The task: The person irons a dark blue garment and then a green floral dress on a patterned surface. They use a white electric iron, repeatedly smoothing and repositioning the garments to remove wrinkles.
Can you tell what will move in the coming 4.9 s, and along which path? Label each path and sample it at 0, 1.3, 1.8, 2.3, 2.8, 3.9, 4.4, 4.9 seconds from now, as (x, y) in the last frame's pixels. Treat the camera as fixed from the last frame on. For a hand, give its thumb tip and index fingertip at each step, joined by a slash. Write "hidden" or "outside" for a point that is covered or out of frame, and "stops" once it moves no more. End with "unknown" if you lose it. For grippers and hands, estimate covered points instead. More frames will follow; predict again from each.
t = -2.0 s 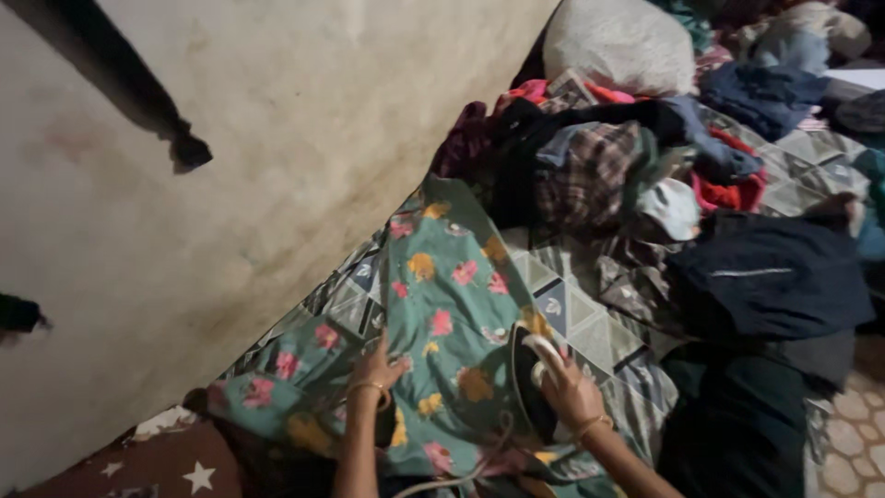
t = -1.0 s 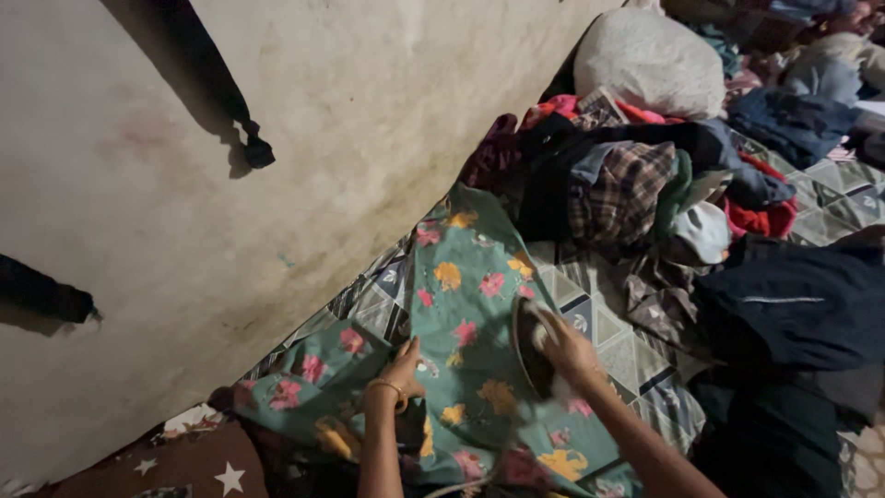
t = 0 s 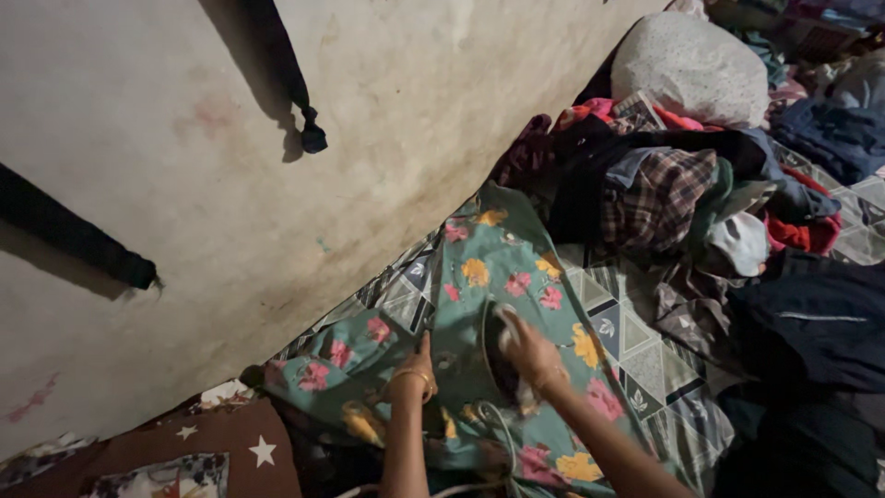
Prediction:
white and black electric iron: (505, 354) (455, 369) (436, 326) (511, 377) (563, 382) (618, 408) (444, 293) (357, 298)
left hand: (431, 393)/(423, 330) (417, 318)/(406, 304) (412, 315)/(405, 307) (431, 317)/(425, 308) (435, 330)/(428, 320) (471, 351)/(457, 342) (470, 335)/(451, 319) (392, 318)/(380, 310)
right hand: (510, 340)/(505, 312) (454, 358)/(452, 326) (439, 308)/(438, 284) (517, 376)/(515, 341) (569, 375)/(574, 343) (620, 399)/(630, 364) (468, 378)/(507, 328) (552, 399)/(564, 366)

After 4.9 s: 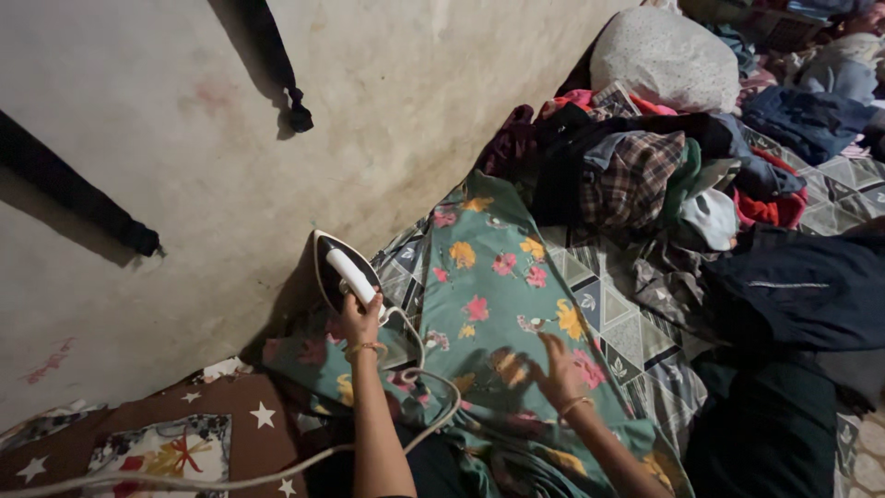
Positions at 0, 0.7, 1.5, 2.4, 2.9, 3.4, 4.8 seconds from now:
white and black electric iron: (348, 277) (350, 282) (350, 282) (350, 282) (350, 282) (370, 285) (543, 355)
green floral dress: (481, 362) (486, 349) (521, 415) (519, 376) (501, 393) stops
left hand: (381, 293)/(369, 287) (436, 321)/(409, 307) (465, 419)/(440, 388) (493, 298)/(462, 280) (401, 288)/(369, 291) (379, 267)/(373, 273) (435, 297)/(420, 291)
right hand: (529, 363)/(540, 332) (557, 305)/(564, 305) (643, 425)/(638, 416) (562, 334)/(583, 306) (561, 337)/(580, 308) (574, 363)/(590, 332) (541, 335)/(551, 310)

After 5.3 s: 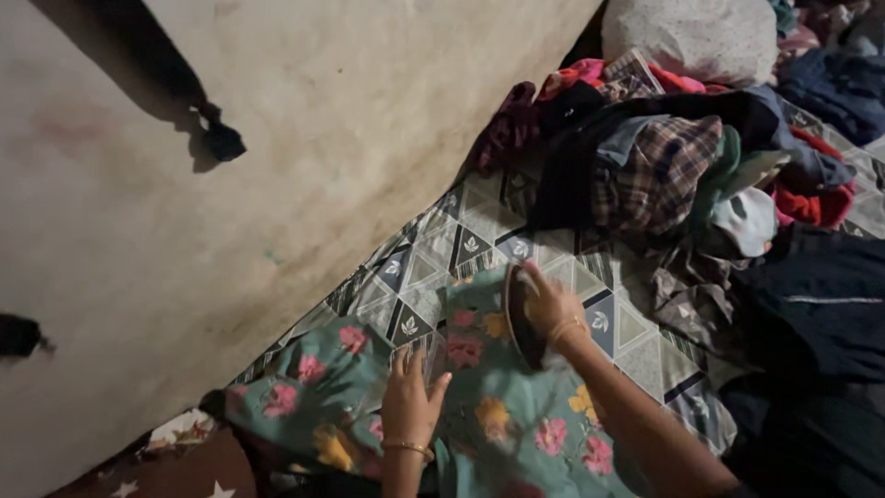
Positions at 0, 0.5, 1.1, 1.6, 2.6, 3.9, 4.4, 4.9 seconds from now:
white and black electric iron: (527, 313) (561, 380) (532, 344) (494, 319) (470, 408) (472, 309) (506, 355) (531, 322)
right hand: (530, 293)/(526, 264) (563, 366)/(554, 343) (531, 311)/(538, 294) (491, 292)/(494, 275) (468, 387)/(464, 361) (468, 281)/(467, 267) (507, 333)/(502, 309) (533, 300)/(532, 271)

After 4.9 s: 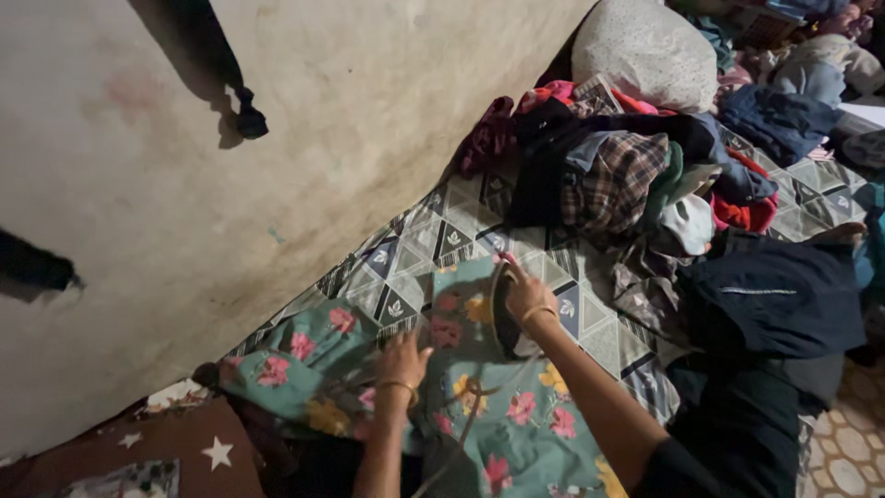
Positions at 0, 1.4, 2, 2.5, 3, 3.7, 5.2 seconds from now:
white and black electric iron: (510, 307) (375, 247) (361, 250) (356, 259) stops
green floral dress: (474, 404) (474, 404) (474, 404) (481, 417) (552, 417) (573, 337) outside
left hand: (430, 354)/(416, 333) (353, 300)/(328, 284) (362, 295)/(344, 280) (427, 369)/(426, 372) (458, 353)/(458, 348) (467, 373)/(445, 338) (552, 369)/(535, 347)
right hand: (513, 287)/(512, 262) (384, 262)/(392, 240) (445, 244)/(461, 218) (551, 412)/(565, 411) (652, 331)/(645, 333) (624, 346)/(618, 328) (745, 336)/(733, 328)

